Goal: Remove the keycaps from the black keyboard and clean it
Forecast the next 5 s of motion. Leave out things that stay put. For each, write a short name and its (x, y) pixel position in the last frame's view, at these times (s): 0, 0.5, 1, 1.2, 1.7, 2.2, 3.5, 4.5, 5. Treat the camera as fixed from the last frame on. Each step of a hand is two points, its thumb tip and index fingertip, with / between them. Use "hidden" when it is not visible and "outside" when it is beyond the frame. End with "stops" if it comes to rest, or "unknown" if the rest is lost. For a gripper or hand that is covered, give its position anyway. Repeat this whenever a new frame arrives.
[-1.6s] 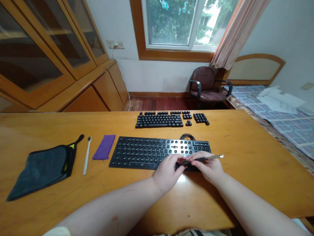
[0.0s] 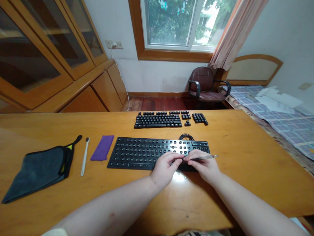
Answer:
wire keycap puller: (200, 158) (202, 160) (199, 160) (197, 163) (209, 117) (196, 123) (195, 121) (191, 123) (190, 124)
small black keycap: hidden hidden (182, 156) (184, 160) (189, 138) (193, 124) (191, 124) hidden hidden
left hand: (181, 161)/(184, 159) (186, 164)/(185, 160) (181, 161)/(178, 152) (183, 164)/(180, 155) (182, 165)/(182, 156) (182, 167)/(183, 159) stops
right hand: (188, 163)/(186, 162) (190, 166)/(188, 165) (190, 160)/(187, 154) (186, 166)/(183, 159) (201, 121)/(202, 118) (194, 125)/(193, 123) (193, 124)/(192, 121) (188, 126)/(187, 127) (188, 126)/(188, 127)

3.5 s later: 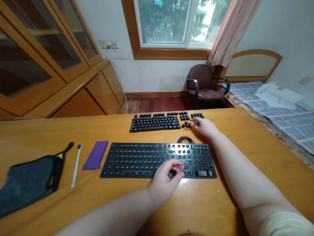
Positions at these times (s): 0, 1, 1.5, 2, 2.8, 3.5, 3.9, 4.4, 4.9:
wire keycap puller: (194, 122) (190, 125) stops
right hand: (192, 125)/(191, 122) (187, 128)/(186, 128) (187, 127)/(186, 128) (187, 128)/(183, 126) (186, 127)/(186, 127) (187, 127)/(186, 128) (187, 127)/(183, 124) (188, 128)/(186, 127) (186, 128)/(185, 126)

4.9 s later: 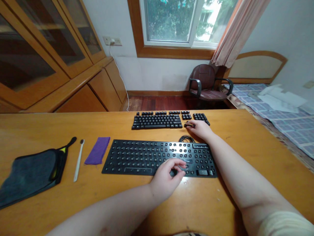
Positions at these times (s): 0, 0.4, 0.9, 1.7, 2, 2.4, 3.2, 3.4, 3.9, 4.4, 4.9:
wire keycap puller: (190, 125) (190, 125) (190, 126) (195, 120) (200, 120) (199, 121) (197, 122) (195, 121) stops
right hand: (188, 127)/(187, 126) (188, 127)/(186, 125) (187, 127)/(186, 125) (192, 122)/(191, 120) (198, 120)/(198, 123) (195, 121)/(196, 123) (193, 122)/(193, 122) (192, 125)/(192, 121) (193, 127)/(191, 123) stops

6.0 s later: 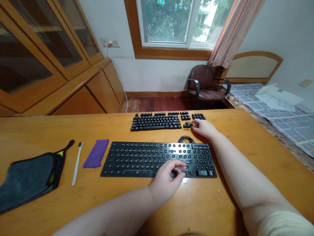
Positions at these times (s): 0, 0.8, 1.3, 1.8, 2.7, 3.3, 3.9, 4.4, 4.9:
black keyboard base: (159, 159) (159, 159) (159, 159) (159, 159) (158, 160) (139, 163) stops
wire keycap puller: (195, 124) (190, 126) (192, 124) (194, 122) (213, 139) (214, 146) (190, 165) (186, 171) (190, 176)
left hand: (181, 175)/(184, 167) (182, 174)/(184, 167) (182, 174)/(184, 166) (182, 174)/(185, 167) (189, 193)/(196, 185) (190, 197)/(196, 180) (191, 204)/(190, 181) stops
right hand: (193, 128)/(192, 125) (190, 130)/(185, 126) (191, 126)/(191, 123) (191, 124)/(193, 122) (209, 139)/(211, 146) (208, 146)/(202, 154) (182, 171)/(183, 170) (179, 182)/(181, 178) (183, 189)/(182, 182)

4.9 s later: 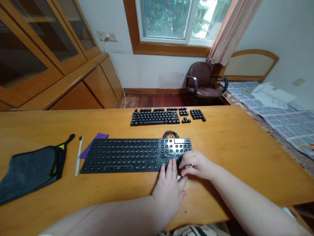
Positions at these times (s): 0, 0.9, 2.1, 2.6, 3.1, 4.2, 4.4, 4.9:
wire keycap puller: (187, 166) (190, 151) hidden hidden (190, 164) (203, 147) (195, 157) (197, 157)
wide black keycap: (182, 165) (182, 165) (182, 165) (182, 165) (182, 165) (182, 164) (182, 159) (182, 156)
left hand: (187, 191)/(186, 172) (187, 191)/(187, 170) (186, 192)/(185, 171) (186, 192)/(184, 173) (187, 192)/(186, 170) (180, 167)/(186, 164) (177, 161)/(182, 159) (181, 166)/(181, 153)
right hand: (181, 177)/(180, 171) (185, 158)/(182, 156) unknown

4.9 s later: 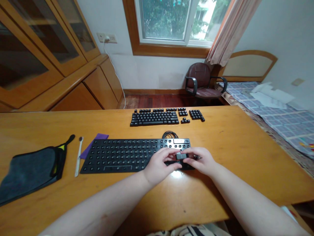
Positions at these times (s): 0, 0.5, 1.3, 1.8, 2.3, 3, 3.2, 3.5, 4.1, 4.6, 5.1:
wire keycap puller: (195, 157) (203, 132) (201, 125) (200, 122) (200, 122) (200, 124) (199, 124) (199, 123) stops
wide black keycap: (181, 156) (195, 131) (197, 125) (195, 121) (196, 120) (195, 123) (194, 123) (194, 122) stops
left hand: (180, 166)/(180, 153) (173, 155)/(174, 148) (173, 156)/(176, 151) stops
right hand: (184, 160)/(181, 155) (196, 135)/(196, 132) (199, 126)/(198, 124) (197, 123)/(197, 123) (197, 123)/(198, 120) (197, 124)/(197, 121) (197, 124)/(195, 121) (197, 124)/(196, 121) (198, 124)/(197, 121) stops

